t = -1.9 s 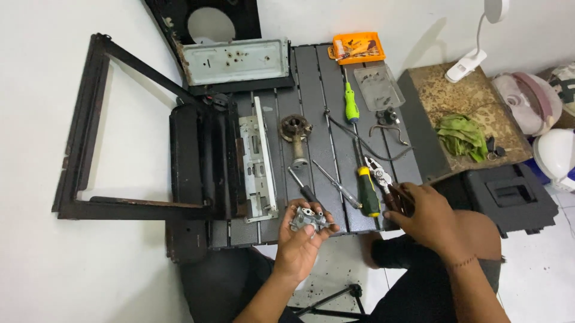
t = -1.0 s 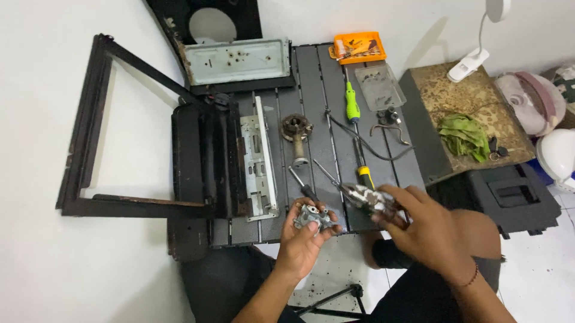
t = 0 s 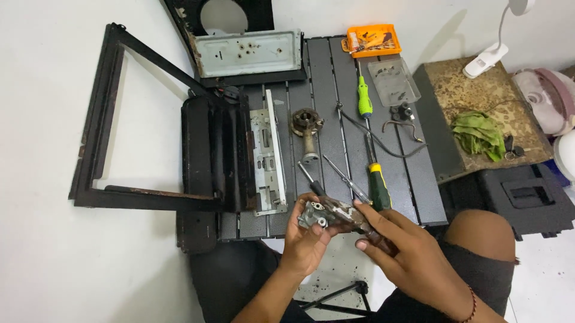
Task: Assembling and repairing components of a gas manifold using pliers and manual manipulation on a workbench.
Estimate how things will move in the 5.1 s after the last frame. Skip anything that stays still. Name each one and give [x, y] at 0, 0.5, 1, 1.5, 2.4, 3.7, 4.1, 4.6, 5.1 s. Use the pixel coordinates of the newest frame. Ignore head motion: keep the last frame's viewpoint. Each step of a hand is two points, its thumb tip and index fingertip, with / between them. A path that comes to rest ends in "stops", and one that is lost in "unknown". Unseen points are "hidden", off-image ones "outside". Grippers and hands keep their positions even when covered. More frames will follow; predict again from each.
metal pliers with brown handles: [358, 223] [362, 231] [360, 227] [351, 232] [355, 223] [350, 231] [349, 218] [347, 188] [359, 182]
gray metal gas valve: [314, 216] [313, 216] [314, 219] [314, 220] [314, 219] [323, 225] [321, 210] [320, 181] [333, 184]
left hand: [320, 227]/[317, 201] [318, 229]/[316, 202] [315, 235]/[315, 200] [320, 241]/[319, 207] [316, 235]/[318, 201] [328, 218]/[319, 214] [333, 200]/[315, 195] [345, 164]/[324, 167] [346, 188]/[337, 178]
right hand: [361, 246]/[357, 200] [360, 257]/[356, 207] [362, 257]/[358, 203] [361, 255]/[348, 216] [365, 244]/[349, 204] [354, 250]/[337, 216] [357, 231]/[342, 200] [354, 196]/[337, 173] [369, 190]/[352, 162]

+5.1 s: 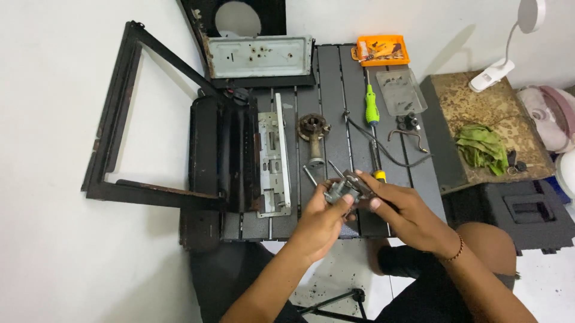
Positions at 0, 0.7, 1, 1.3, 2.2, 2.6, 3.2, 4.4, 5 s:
metal pliers with brown handles: [365, 191] [367, 196] [364, 198] [359, 199] [357, 202] [359, 205] [351, 206] [407, 188] [407, 186]
gray metal gas valve: [339, 192] [338, 193] [336, 194] [332, 194] [329, 195] [330, 196] [325, 193] [320, 199] [323, 199]
left hand: [352, 197]/[343, 186] [350, 200]/[343, 184] [346, 200]/[342, 185] [341, 201]/[338, 186] [342, 202]/[331, 181] [342, 204]/[334, 183] [335, 200]/[329, 183] [312, 201]/[324, 181] [311, 198]/[325, 184]
right hand: [374, 199]/[359, 171] [376, 204]/[361, 178] [375, 207]/[359, 182] [366, 209]/[352, 181] [362, 217]/[353, 183] [366, 219]/[355, 187] [360, 220]/[350, 188] [399, 196]/[409, 181] [399, 190]/[402, 169]

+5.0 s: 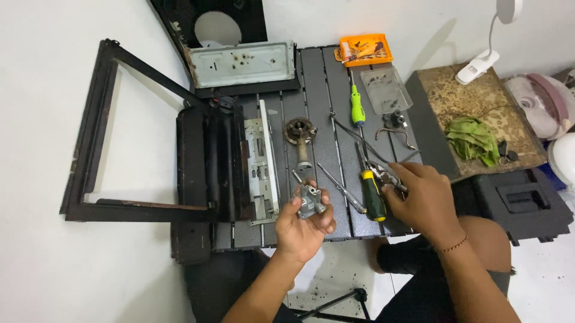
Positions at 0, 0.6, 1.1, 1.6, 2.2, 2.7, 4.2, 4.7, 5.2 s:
metal pliers with brown handles: [394, 182] [396, 190] [403, 193] [419, 246] [388, 282] [386, 315] [391, 235] [397, 236] [393, 252]
gray metal gas valve: [310, 201] [313, 204] [310, 206] [318, 213] [322, 219] [326, 223] [327, 224] [334, 226] [336, 237]
left hand: [298, 201]/[312, 185] [311, 211]/[315, 192] [321, 221]/[314, 194] [333, 227]/[325, 201] [335, 236]/[330, 206] [341, 242]/[334, 211] [342, 241]/[337, 210] [349, 241]/[343, 213] [352, 248]/[348, 228]
right hand: [386, 187]/[388, 166] [395, 213]/[409, 194] [406, 211]/[422, 211] [431, 262]/[423, 260] [385, 311]/[371, 303] [398, 303]/[382, 302] [408, 238]/[396, 220] [410, 225]/[413, 225] [410, 258]/[410, 245]

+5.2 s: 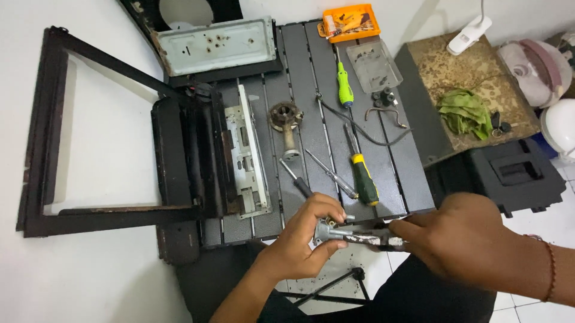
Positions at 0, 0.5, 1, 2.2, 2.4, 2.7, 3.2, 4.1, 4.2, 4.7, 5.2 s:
metal pliers with brown handles: [388, 239] [402, 260] [401, 245] [373, 201] [370, 200] [371, 208] [377, 229] [364, 194] [364, 195] [352, 181] [350, 186]
gray metal gas valve: [326, 231] [328, 249] [316, 221] [307, 198] [306, 200] [309, 205] [314, 220] [306, 206] [305, 204] [297, 185] [281, 177]
left hand: [344, 241]/[339, 221] [348, 259]/[348, 244] [337, 238]/[329, 209] [320, 207]/[322, 184] [320, 208]/[320, 183] [326, 218]/[320, 180] [325, 235]/[330, 211] [307, 204]/[318, 195] [308, 203]/[317, 195] [299, 164]/[304, 177] [290, 165]/[296, 164]
right hand: [405, 244]/[405, 231] [400, 277]/[420, 284] [398, 255]/[397, 267] [383, 187]/[383, 178] [385, 184]/[382, 177] [398, 205]/[383, 197] [380, 243]/[401, 250] [381, 185]/[369, 172] [383, 186]/[368, 172] [367, 165]/[362, 158] [374, 182]/[363, 170]

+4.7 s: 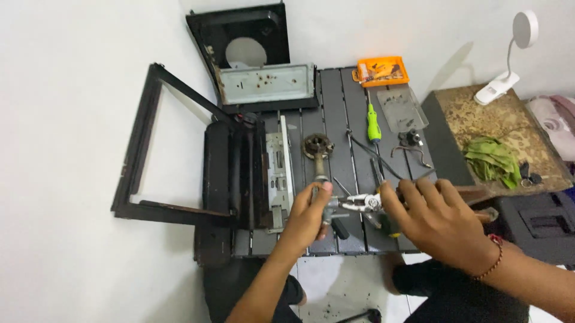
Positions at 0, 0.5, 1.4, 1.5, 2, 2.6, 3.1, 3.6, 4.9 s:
metal pliers with brown handles: [380, 202] [378, 207] [395, 177] [391, 179] [385, 174] [385, 174] [385, 174] [386, 183] [340, 262]
gray metal gas valve: [327, 205] [316, 195] [292, 189] [291, 189] [295, 194] [297, 200] [294, 195] [293, 192] [292, 184]
left hand: [331, 186]/[333, 199] [325, 185]/[330, 185] [295, 178]/[300, 180] [293, 176]/[298, 179] [296, 179]/[302, 184] [297, 184]/[304, 189] [294, 181]/[299, 184] [291, 174]/[297, 178] [292, 170]/[304, 173]
right hand: [392, 193]/[389, 186] [399, 209]/[389, 197] [379, 219]/[399, 156] [370, 214]/[394, 155] [366, 196]/[383, 187] [355, 230]/[378, 222] [392, 182]/[409, 173] [377, 204]/[393, 188] [358, 288]/[342, 287]

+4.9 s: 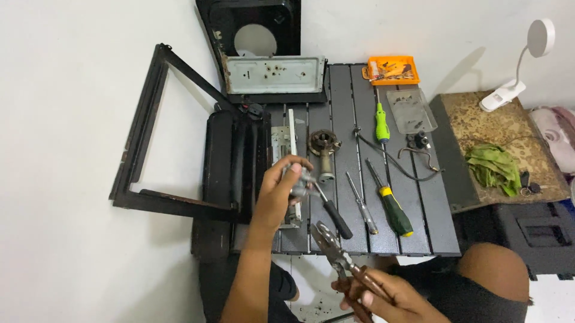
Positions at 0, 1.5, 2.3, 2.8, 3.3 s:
metal pliers with brown handles: [346, 266] [378, 241] [379, 275] [380, 254] [379, 248]
gray metal gas valve: [298, 182] [325, 203] [329, 216] [325, 211] [325, 209]
left hand: [300, 168]/[312, 172] [328, 184]/[321, 205] [332, 208]/[345, 196] [329, 187]/[328, 207] [331, 188]/[313, 210]
right hand: [361, 293]/[343, 290] [381, 267]/[406, 266] [396, 280]/[405, 312] [386, 286]/[402, 274] [387, 271]/[406, 265]

